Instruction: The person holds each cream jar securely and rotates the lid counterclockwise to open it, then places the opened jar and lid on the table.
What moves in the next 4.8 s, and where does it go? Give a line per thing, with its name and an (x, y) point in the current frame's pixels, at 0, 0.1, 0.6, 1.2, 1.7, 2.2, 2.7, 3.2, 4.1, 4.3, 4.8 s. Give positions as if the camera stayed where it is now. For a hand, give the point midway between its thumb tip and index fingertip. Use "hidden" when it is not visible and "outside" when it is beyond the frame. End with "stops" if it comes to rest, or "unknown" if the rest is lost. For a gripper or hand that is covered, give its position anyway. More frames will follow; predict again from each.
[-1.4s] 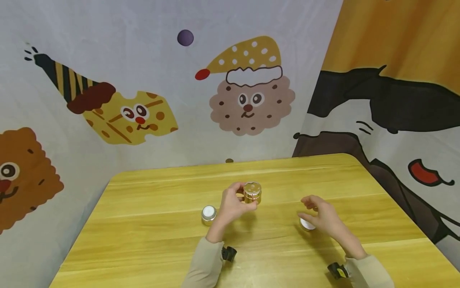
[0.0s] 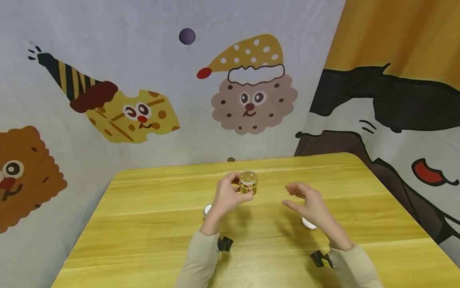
right hand: (286, 197) (284, 195) (275, 185) (261, 177) (252, 176) (249, 178) (250, 180) stops

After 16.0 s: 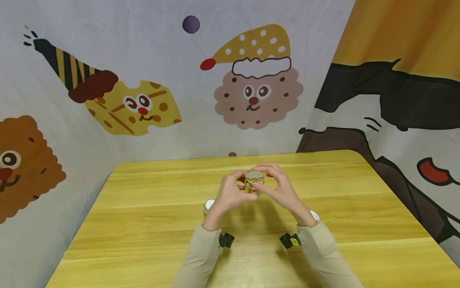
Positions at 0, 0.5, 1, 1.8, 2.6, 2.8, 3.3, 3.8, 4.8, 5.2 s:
gold cream jar: (251, 186) (252, 186) (249, 184) (240, 187) (234, 190) (234, 191) (234, 192) (234, 195) (235, 201) (235, 203)
gold jar lid: (254, 176) (255, 174) (262, 174) (276, 178) (285, 186) (287, 187) (287, 191) (286, 196) (282, 208) (282, 211)
left hand: (257, 185) (257, 185) (252, 187) (243, 190) (237, 193) (237, 194) (237, 196) (237, 199) (238, 205) (238, 207)
right hand: (256, 178) (257, 176) (263, 175) (279, 180) (286, 188) (289, 188) (286, 193) (283, 197) (280, 210) (279, 215)

